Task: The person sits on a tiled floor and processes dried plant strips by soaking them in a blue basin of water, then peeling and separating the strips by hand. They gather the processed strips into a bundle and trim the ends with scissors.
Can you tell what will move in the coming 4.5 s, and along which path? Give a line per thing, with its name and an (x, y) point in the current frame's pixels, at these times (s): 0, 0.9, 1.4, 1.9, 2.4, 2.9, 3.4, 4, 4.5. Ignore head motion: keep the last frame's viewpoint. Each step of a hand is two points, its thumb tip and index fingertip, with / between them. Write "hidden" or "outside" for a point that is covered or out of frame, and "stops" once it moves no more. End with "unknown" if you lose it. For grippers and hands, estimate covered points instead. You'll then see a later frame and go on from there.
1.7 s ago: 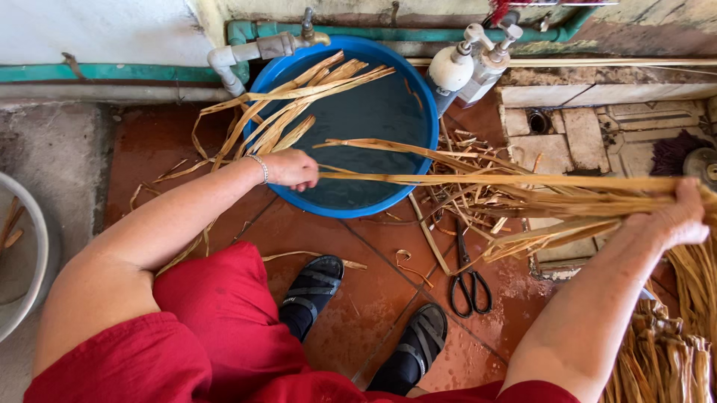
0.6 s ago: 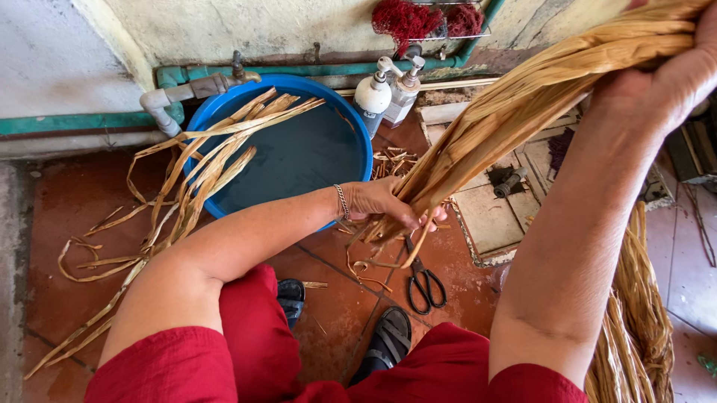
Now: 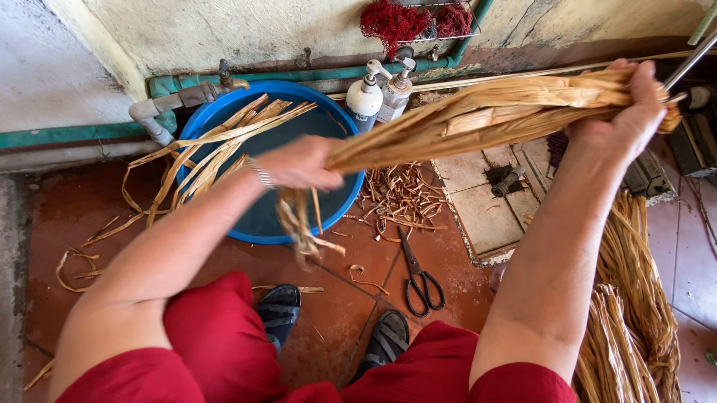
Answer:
large bundle of dried plant strips: (470, 121) (282, 181) (271, 206) (175, 145) (264, 66) (361, 104) outside outside outside
left hand: (345, 183)/(347, 168) (257, 203)/(268, 179) (267, 223)/(279, 208) (224, 149)/(223, 151) (284, 81)/(287, 78) (368, 64)/(394, 53) (362, 187)/(382, 174) (340, 223)/(352, 211) (326, 227)/(337, 217)
right hand: (648, 70)/(650, 75) (294, 203)/(293, 155) (299, 224)/(286, 201) (294, 202)/(298, 132) (274, 131)/(309, 77) (356, 69)/(364, 56) outside outside outside

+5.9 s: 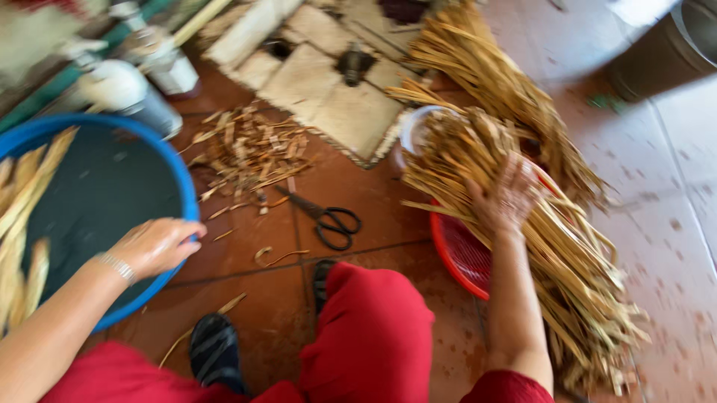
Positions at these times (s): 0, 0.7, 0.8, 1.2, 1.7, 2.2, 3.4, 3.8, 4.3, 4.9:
small bundle of dried plant strips: hidden hidden hidden (148, 227) (166, 251) (155, 216) (252, 195) (249, 179) (189, 212) (188, 219)
flat dried plant strip: hidden hidden hidden (60, 293) (60, 293) (60, 293) (60, 293) (60, 293) (71, 278) (141, 221)
left hand: (196, 248)/(200, 235) (60, 233)/(16, 217) (71, 229)/(35, 219) (155, 247)/(159, 246) (168, 271)/(163, 265) (158, 200)/(176, 209) (192, 253)/(190, 265) (136, 291)/(137, 303) (82, 240)/(75, 244) (166, 177)/(180, 179)
right hand: (471, 181)/(514, 154) (374, 125)/(375, 110) (322, 146)/(318, 126) (182, 223)/(179, 214) (159, 188)/(159, 187) (153, 190)/(142, 205) (365, 95)/(372, 97) (380, 45)/(362, 46) (185, 149)/(183, 152) (165, 165)/(151, 174)

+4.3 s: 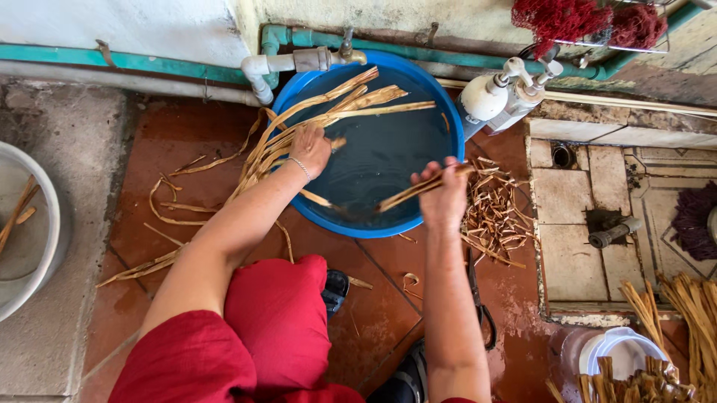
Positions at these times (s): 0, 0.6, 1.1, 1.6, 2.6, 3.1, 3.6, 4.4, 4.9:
small bundle of dried plant strips: (403, 196) (407, 206) (454, 197) (467, 215) (513, 249) (532, 268) (550, 207) (393, 206) (394, 198)
flat dried plant strip: (308, 154) (394, 182) (404, 211) (433, 224) (481, 254) (522, 271) (518, 192) hidden hidden
thin dried plant strip: (319, 119) (319, 119) (319, 119) (319, 119) (319, 119) (319, 119) (319, 119) (314, 109) (367, 183)
left hand: (334, 138)/(326, 135) (429, 170)/(431, 177) (434, 199)/(424, 217) (423, 221)/(410, 238) (381, 236)/(368, 251) (356, 237)/(339, 251) (334, 176)/(325, 177) (331, 129)/(331, 121) (361, 188)/(362, 189)
right hand: (455, 164)/(451, 163) (442, 165)/(426, 159) (496, 178)/(488, 178) (567, 205)/(564, 204) outside/(713, 284) unknown

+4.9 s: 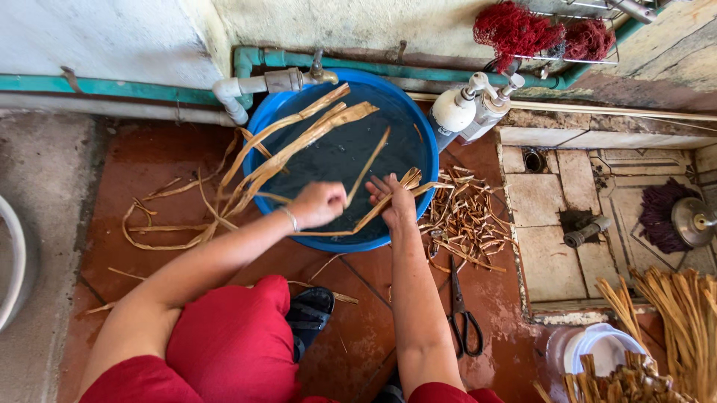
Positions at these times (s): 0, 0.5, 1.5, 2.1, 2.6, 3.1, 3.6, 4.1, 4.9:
small bundle of dried plant strips: (375, 210) (375, 211) (432, 215) (532, 241) (484, 221) (406, 224) (406, 207) (398, 216) (455, 224)
thin dried plant strip: (342, 201) (346, 200) (433, 223) hidden hidden hidden hidden hidden hidden
wide dried plant strip: (274, 166) (274, 166) (274, 166) (274, 166) (297, 138) (338, 169) (351, 212) (358, 223) (399, 233)
left hand: (342, 202)/(343, 203) (344, 199)/(347, 176) (377, 215)/(370, 221) (339, 210)/(336, 210) (314, 145)/(311, 129) (347, 164)/(343, 162) (381, 199)/(382, 192) (402, 189)/(394, 208) (385, 228)/(378, 243)
right hand: (392, 172)/(383, 173) (381, 170)/(385, 171) (537, 184)/(528, 189) outside (539, 161)/(531, 168) (417, 177)/(405, 178) (417, 178)/(407, 175) (407, 182)/(397, 181) (529, 204)/(522, 201)

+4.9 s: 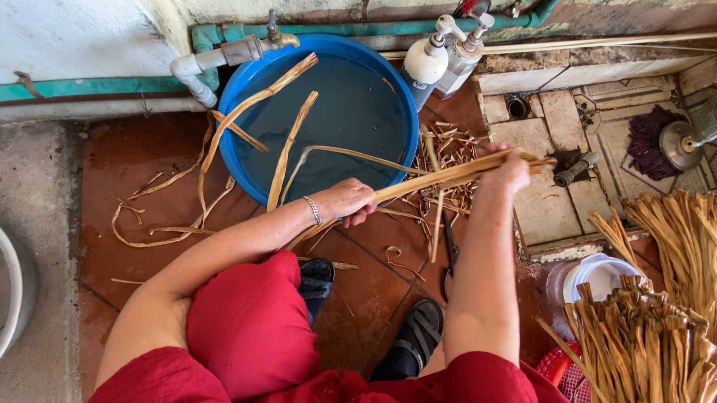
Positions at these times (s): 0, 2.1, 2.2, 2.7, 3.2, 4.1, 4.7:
small bundle of dried plant strips: (443, 179) (525, 186) (525, 173) (515, 171) (423, 176) (409, 171) (406, 171)
wide dried plant strip: (387, 194) (478, 181) (488, 167) hidden hidden hidden hidden
narrow dried plant strip: (285, 154) (285, 154) (285, 154) (278, 148) (337, 138) (350, 160) (354, 168)
left hand: (374, 193)/(369, 210) (313, 170)/(308, 180) (318, 171)/(313, 179) (304, 135)/(298, 133) (353, 140)/(355, 141) (377, 138)/(378, 145) (387, 151)/(385, 156)
right hand: (514, 149)/(507, 147) outside/(697, 184) (713, 191)/(692, 179) (564, 122)/(567, 135) (419, 132)/(414, 134) (398, 141)/(400, 138) (399, 140)/(399, 147)

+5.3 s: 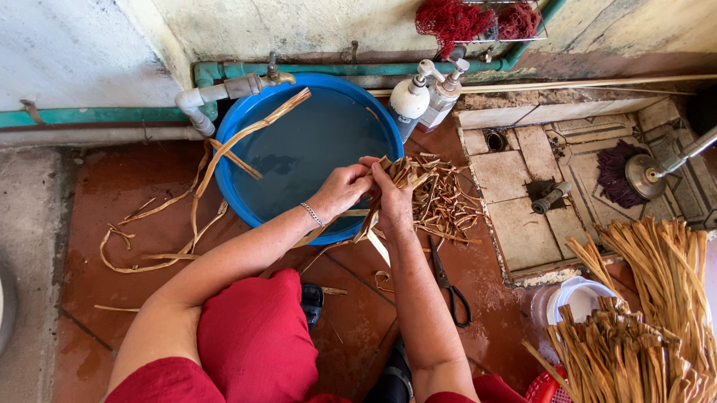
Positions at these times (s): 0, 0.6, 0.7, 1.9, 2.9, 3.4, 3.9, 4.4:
small bundle of dried plant strips: (381, 196) (404, 200) (411, 201) (514, 197) (393, 207) (394, 204) (378, 203) (373, 204)
narrow dried plant strip: (342, 207) (371, 208) (384, 205) (450, 192) hidden hidden hidden hidden
long curved dried plant strip: (233, 140) (233, 140) (233, 140) (233, 140) (289, 202) (314, 214) (317, 224) (321, 232)
left hand: (369, 173)/(370, 184) (382, 199)/(378, 216) (380, 207)/(375, 222) (290, 213)/(293, 212) (349, 178)/(348, 179) (349, 207)/(354, 200) (368, 185)/(369, 189) (379, 183)/(376, 202)
right hand: (379, 162)/(370, 160) (432, 155)/(424, 163) (458, 160)/(446, 164) (650, 166)/(627, 167) (391, 166)/(380, 170) (395, 168)/(398, 166) (374, 174)/(372, 171) (396, 162)/(390, 165)

